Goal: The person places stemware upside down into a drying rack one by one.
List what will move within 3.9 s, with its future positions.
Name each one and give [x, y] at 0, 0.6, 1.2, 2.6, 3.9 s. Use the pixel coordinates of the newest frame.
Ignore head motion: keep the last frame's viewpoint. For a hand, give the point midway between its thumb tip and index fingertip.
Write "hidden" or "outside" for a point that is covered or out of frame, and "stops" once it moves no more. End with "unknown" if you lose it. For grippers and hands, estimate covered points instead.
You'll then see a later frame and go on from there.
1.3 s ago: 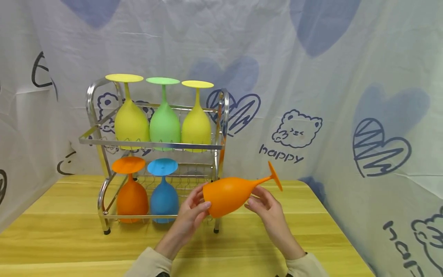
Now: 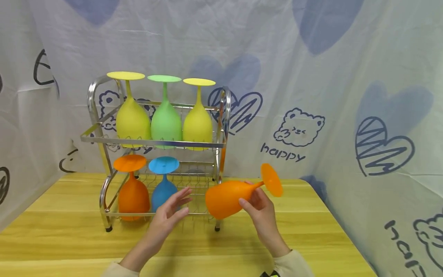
orange plastic goblet: [237, 195] [228, 197] [217, 194] [194, 189] [194, 193]
left hand: [190, 194] [101, 182] [112, 182] stops
right hand: [239, 188] [228, 192] [216, 195] [194, 178] [202, 183]

